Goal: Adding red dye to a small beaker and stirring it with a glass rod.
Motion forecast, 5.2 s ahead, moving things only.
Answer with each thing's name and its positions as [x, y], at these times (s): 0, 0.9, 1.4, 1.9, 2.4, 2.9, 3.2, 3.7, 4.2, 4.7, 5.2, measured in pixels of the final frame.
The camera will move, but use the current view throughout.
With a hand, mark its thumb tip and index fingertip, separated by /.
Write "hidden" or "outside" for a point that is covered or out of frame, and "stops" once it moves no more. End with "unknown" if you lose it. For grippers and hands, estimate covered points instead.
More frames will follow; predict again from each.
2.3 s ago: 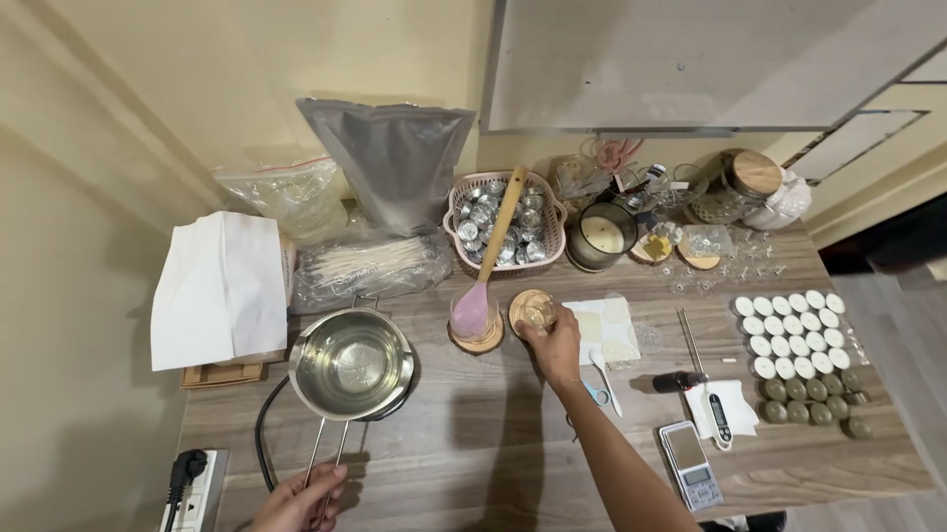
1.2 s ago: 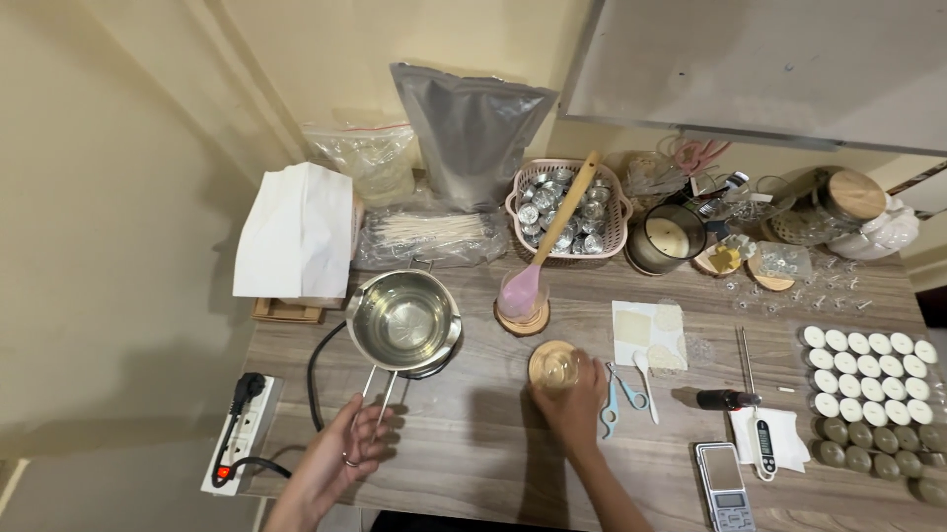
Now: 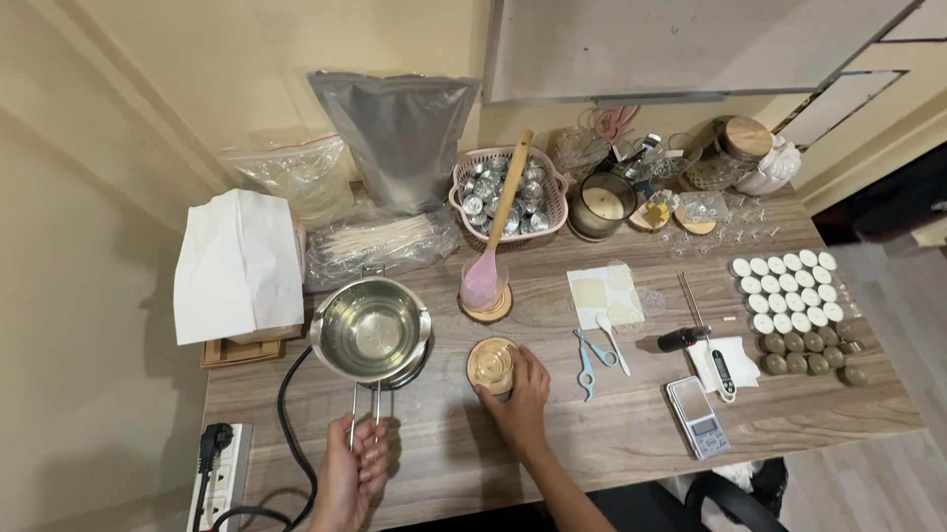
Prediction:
steel melting pot with wire handle: [370, 330] [370, 330] [395, 333] [442, 339] [442, 339] [445, 338] [449, 339] [457, 338] [460, 336] [462, 333] [464, 329]
left hand: [350, 415]/[382, 434] [352, 411]/[379, 438] [372, 418]/[405, 446] [410, 416]/[441, 453] [415, 417]/[442, 454] [418, 416]/[444, 454] [421, 418]/[445, 455] [428, 418]/[450, 454] [432, 418]/[453, 454] [435, 414]/[456, 451] [438, 411]/[456, 447]
right hand: [479, 391]/[514, 348] [495, 403]/[530, 371] [532, 472]/[556, 449] [541, 472]/[556, 454] [546, 470]/[557, 453] [546, 473]/[557, 456] stops

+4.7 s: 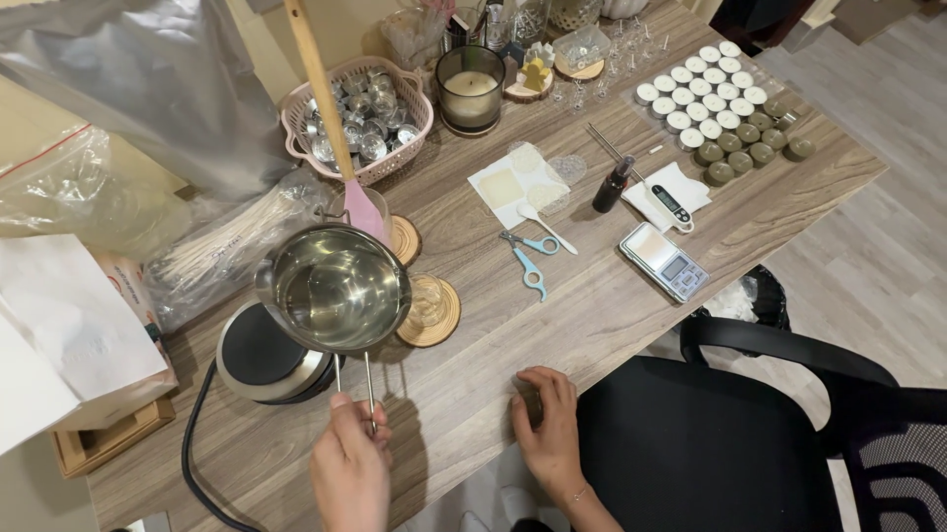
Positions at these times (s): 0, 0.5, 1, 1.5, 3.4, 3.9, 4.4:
steel melting pot with wire handle: [336, 288] [340, 283] [341, 281] [337, 289] hidden [303, 367] [281, 310]
white tissue sheet: [67, 332] [67, 332] [67, 332] [67, 332] [67, 332] [67, 332] [44, 375]
right hand: [517, 398]/[522, 377] [519, 400]/[524, 375] [519, 398]/[525, 376] [519, 399]/[523, 376] [513, 209]/[518, 198] outside outside

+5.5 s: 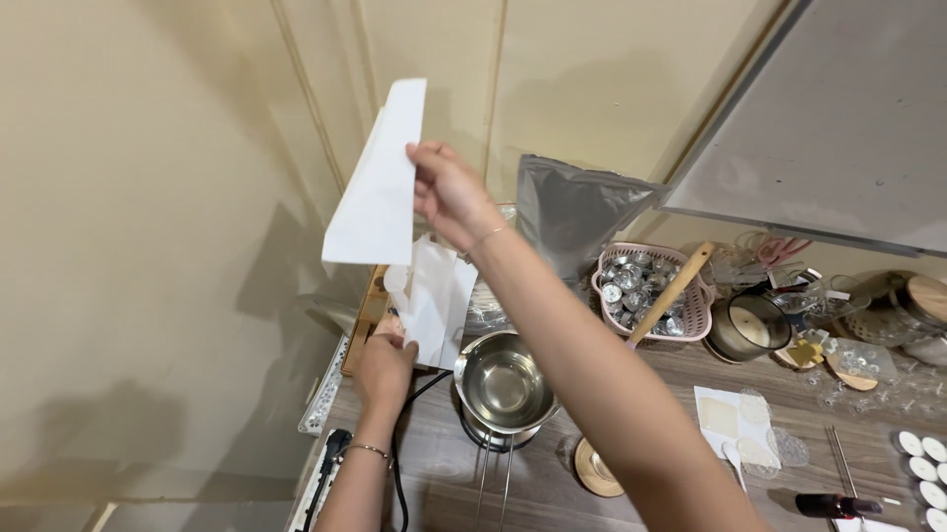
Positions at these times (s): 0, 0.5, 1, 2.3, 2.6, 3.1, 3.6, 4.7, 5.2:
white tissue sheet: [380, 185] [584, 340] outside outside outside outside outside [549, 400] [552, 403]
soft plastic tissue pack: [414, 325] [401, 328] [410, 333] [429, 374] [429, 374] [429, 374] [415, 337] [393, 331] [393, 331]
left hand: [417, 345]/[399, 344] [356, 279]/[340, 274] [401, 311]/[405, 291] outside outside outside/[527, 510] [415, 337]/[434, 312] [485, 495]/[460, 481] [479, 485]/[480, 493]
right hand: [414, 148]/[415, 156] [710, 355]/[696, 326] outside outside outside outside outside/[629, 524] [579, 396]/[567, 383] [581, 399]/[567, 388]

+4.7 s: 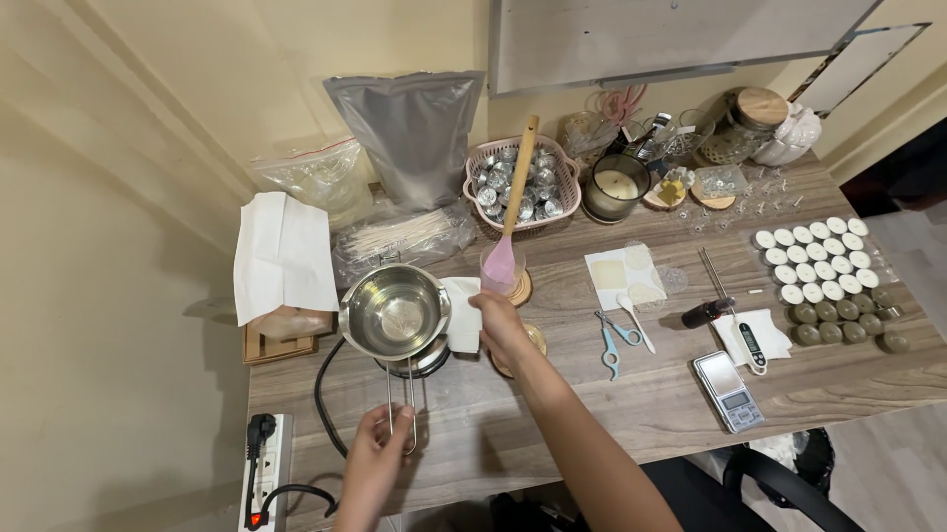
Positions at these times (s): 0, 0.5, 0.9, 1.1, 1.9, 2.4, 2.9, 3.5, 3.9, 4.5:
white tissue sheet: [463, 313] [469, 314] [503, 334] [504, 372] [496, 443] [467, 296] [458, 312] [463, 342] [481, 285] [497, 364]
left hand: [409, 412]/[391, 411] [408, 407]/[416, 413] [386, 423]/[365, 419] [426, 413]/[418, 368] [439, 440]/[449, 436] [405, 399]/[386, 406] [402, 393]/[421, 405] [403, 395]/[416, 409] [402, 397]/[414, 411] [414, 447]/[357, 412]
right hand: [474, 299]/[463, 291] [480, 301]/[469, 296] [529, 313]/[516, 303] [541, 342]/[519, 330] [548, 399]/[515, 374] [480, 292]/[474, 278] [471, 307]/[456, 292] [488, 337]/[475, 322] [487, 285]/[489, 271] [521, 359]/[513, 347]

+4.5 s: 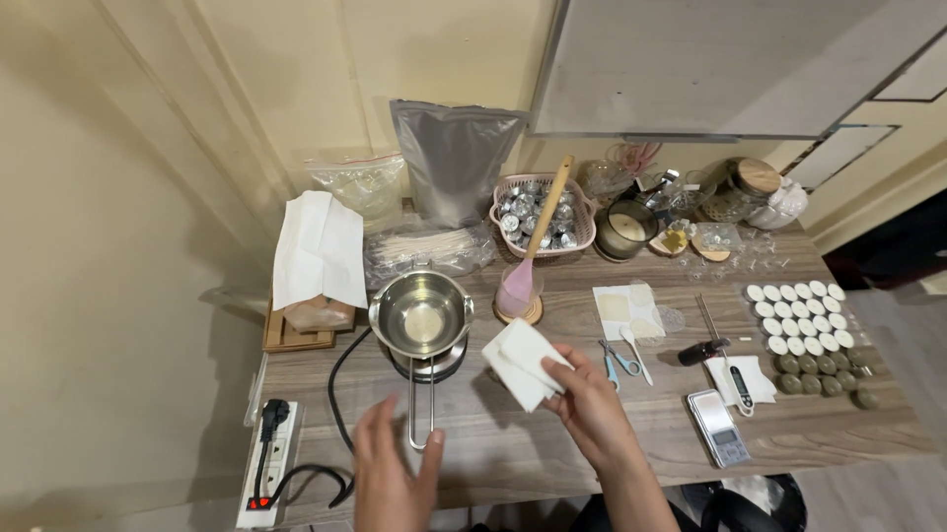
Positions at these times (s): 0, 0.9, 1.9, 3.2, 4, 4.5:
white tissue sheet: [525, 364] [488, 503] [556, 512] [548, 519] [542, 518] [546, 450]
left hand: [444, 430]/[393, 395] [479, 495]/[482, 473] [411, 422]/[390, 425] [341, 374]/[332, 357] [351, 383]/[336, 364] [393, 366]/[375, 328]
right hand: [549, 360]/[540, 350] [512, 510]/[494, 484] [580, 509]/[572, 492] [570, 515]/[564, 500] [563, 513]/[554, 502] [570, 451]/[566, 430]

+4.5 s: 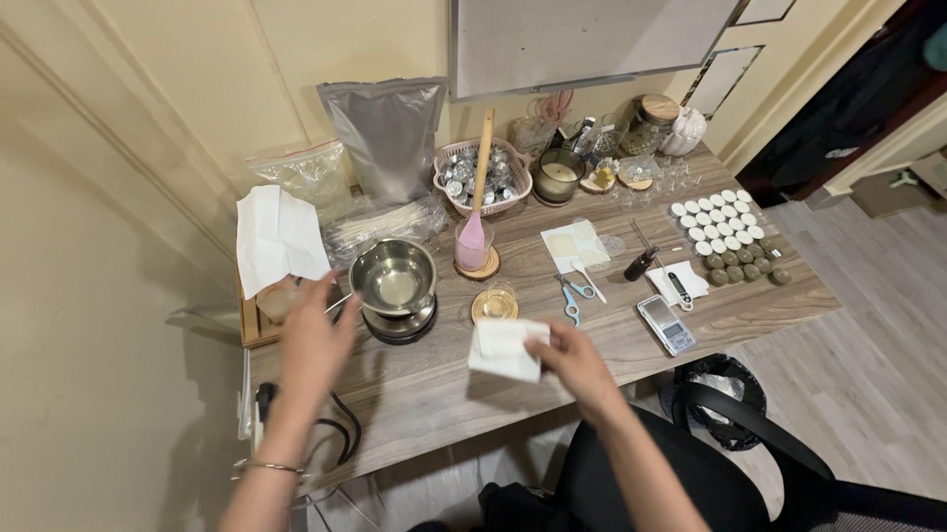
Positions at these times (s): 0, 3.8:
white tissue sheet: [507, 349] [517, 266]
left hand: [361, 302]/[339, 277] [511, 276]/[503, 271]

